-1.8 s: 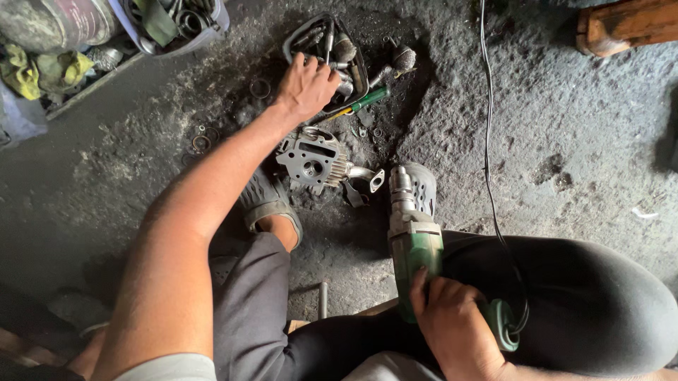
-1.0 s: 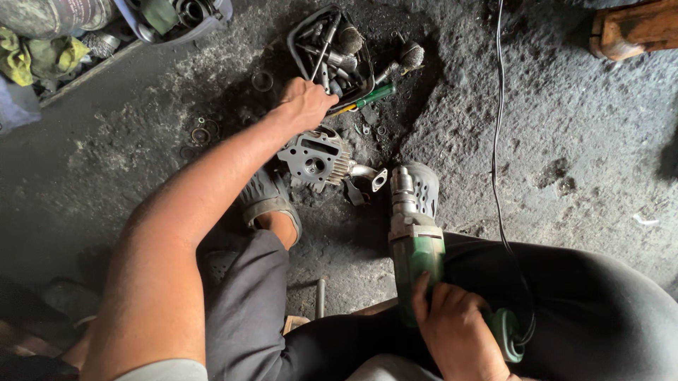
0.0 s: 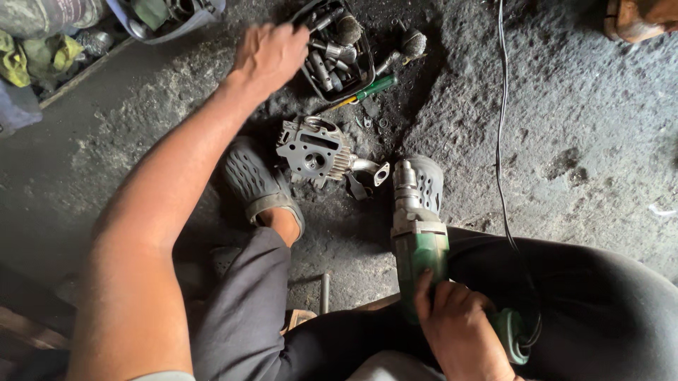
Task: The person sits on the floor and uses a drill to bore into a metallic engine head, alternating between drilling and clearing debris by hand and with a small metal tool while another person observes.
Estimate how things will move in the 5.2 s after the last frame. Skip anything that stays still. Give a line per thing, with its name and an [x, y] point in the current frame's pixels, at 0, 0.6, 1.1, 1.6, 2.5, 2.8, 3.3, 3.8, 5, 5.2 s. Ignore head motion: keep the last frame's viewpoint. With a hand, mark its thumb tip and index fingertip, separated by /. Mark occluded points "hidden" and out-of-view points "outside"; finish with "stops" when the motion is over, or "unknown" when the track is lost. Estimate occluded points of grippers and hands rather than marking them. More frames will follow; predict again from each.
round wire brush attachment: hidden hidden hidden hidden hidden hidden outside outside [490, 3] [490, 3]
short metal socket: [321, 72] [324, 47] [328, 20] [293, 10] hidden hidden hidden hidden hidden hidden
left hand: [300, 50]/[288, 52] [327, 60]/[326, 65] [324, 1]/[319, 4] outside outside unknown
right hand: [440, 309]/[434, 269] [438, 308]/[433, 269] [440, 307]/[434, 268] [438, 309]/[434, 269] [435, 290]/[429, 270] [432, 283]/[424, 266] [431, 280]/[426, 270] stops

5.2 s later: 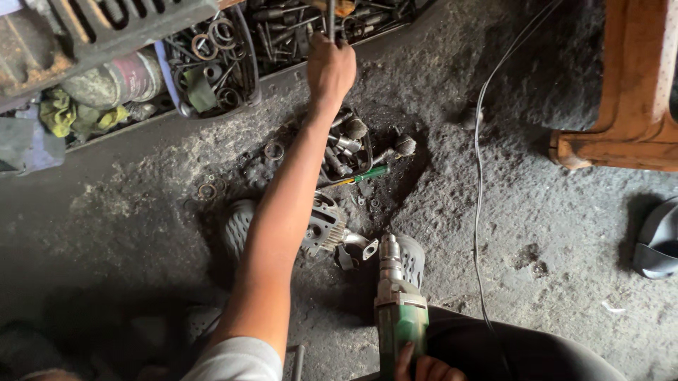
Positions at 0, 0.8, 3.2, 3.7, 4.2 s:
green electric drill: [402, 321] [400, 322] [400, 302] [391, 304] [397, 299]
left hand: [338, 49]/[324, 58] [338, 64]/[325, 37] unknown
right hand: [414, 346]/[413, 344] [415, 347]/[413, 340] [410, 332]/[405, 323] stops

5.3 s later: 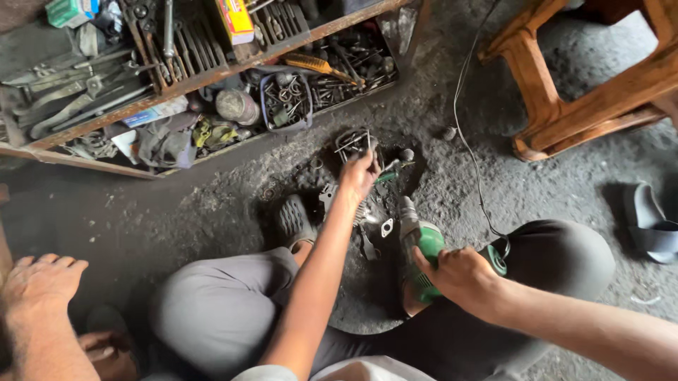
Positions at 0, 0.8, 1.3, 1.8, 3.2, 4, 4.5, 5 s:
green electric drill: [426, 252] [402, 218] [395, 217] [397, 216] [437, 199] [414, 216] [382, 222] [359, 212]
finned metal engine head: [337, 201] [337, 201] [337, 201] [337, 201] [328, 179] [313, 179] [314, 181] [308, 179]
thin drill bit: [369, 141] [343, 110] [322, 114] [333, 120] hidden hidden [316, 197] [298, 191]
left hand: [368, 150]/[373, 146] [350, 123]/[362, 124] [327, 126]/[339, 132] [333, 132]/[354, 134] [384, 172]/[385, 177] [278, 152]/[282, 156] [274, 168]/[273, 168] [269, 173]/[271, 173]
right hand: [456, 281]/[416, 247] [443, 248]/[427, 219] [440, 235]/[421, 209] [442, 236]/[424, 211] [450, 250]/[441, 218] [437, 264]/[421, 237] [412, 267]/[397, 243] [386, 258]/[377, 243]

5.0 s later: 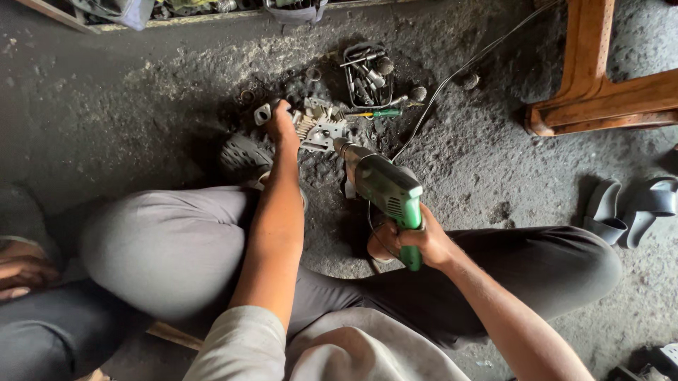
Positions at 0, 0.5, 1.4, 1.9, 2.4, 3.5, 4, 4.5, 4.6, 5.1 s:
green electric drill: [386, 185] [375, 183] [377, 189] [372, 189] [376, 187] [412, 216] [425, 219] [417, 211] [412, 210] [398, 213]
finned metal engine head: [320, 126] [321, 122] [325, 125] [325, 125] [327, 129] [345, 124] [306, 91] [304, 98] [306, 100] [321, 101]
thin drill bit: [326, 138] [327, 133] [328, 139] [327, 140] hidden hidden [358, 135] [337, 128] stops
left hand: [283, 103]/[284, 104] [287, 97]/[285, 95] [293, 99]/[290, 96] [294, 100]/[293, 98] [301, 100]/[296, 95] [347, 103]/[333, 103] [270, 69]/[286, 81] [275, 80]/[289, 87] [280, 78]/[293, 84] [302, 77]/[308, 86]
right hand: [399, 243]/[393, 225] [389, 238]/[380, 197] [388, 225]/[396, 180] [386, 227]/[393, 179] [407, 219]/[394, 167] [425, 259]/[434, 206] [445, 275]/[450, 213] [438, 264]/[440, 201] [437, 263]/[439, 200] [425, 256]/[425, 198]

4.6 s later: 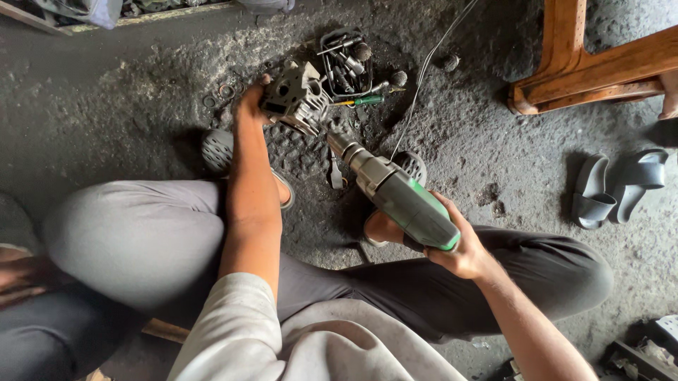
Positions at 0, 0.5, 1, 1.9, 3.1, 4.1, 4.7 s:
green electric drill: [405, 203] [391, 207] [388, 211] [400, 210] [411, 196] [425, 212] [432, 210]
finned metal engine head: [296, 97] [310, 98] [308, 102] [312, 123] [320, 140] stops
thin drill bit: [322, 127] [323, 126] [324, 132] [360, 132] [377, 76] [376, 88] hidden
left hand: [266, 78]/[280, 83] [288, 75]/[295, 83] [274, 65]/[285, 77] [267, 102]/[275, 115] [418, 121]/[407, 125] [405, 113]/[402, 118] [388, 113]/[392, 128]
right hand: [433, 255]/[432, 192] [421, 249]/[417, 191] [424, 251]/[398, 204] [432, 256]/[416, 201] [441, 227]/[441, 193] [462, 254]/[455, 204] [464, 241]/[454, 201]

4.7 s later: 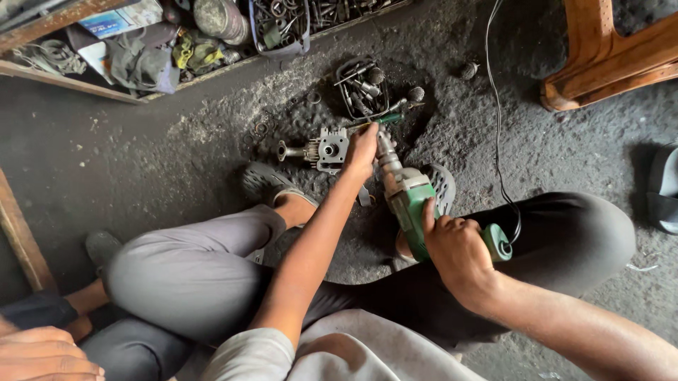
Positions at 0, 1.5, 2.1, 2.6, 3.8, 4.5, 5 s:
green electric drill: [414, 210] [439, 212] [441, 217] [441, 211] [462, 208] [507, 158] [482, 152]
left hand: [377, 122]/[384, 135] outside [365, 73]/[352, 56] [420, 127]/[404, 89] [296, 129]/[300, 132] [258, 156]/[249, 119] [251, 147]/[240, 125]
right hand: [449, 238]/[434, 200] [457, 248]/[455, 218] [455, 248]/[456, 221] [458, 248]/[458, 219] [478, 226]/[483, 195] [505, 200]/[508, 164] [424, 154]/[424, 145]

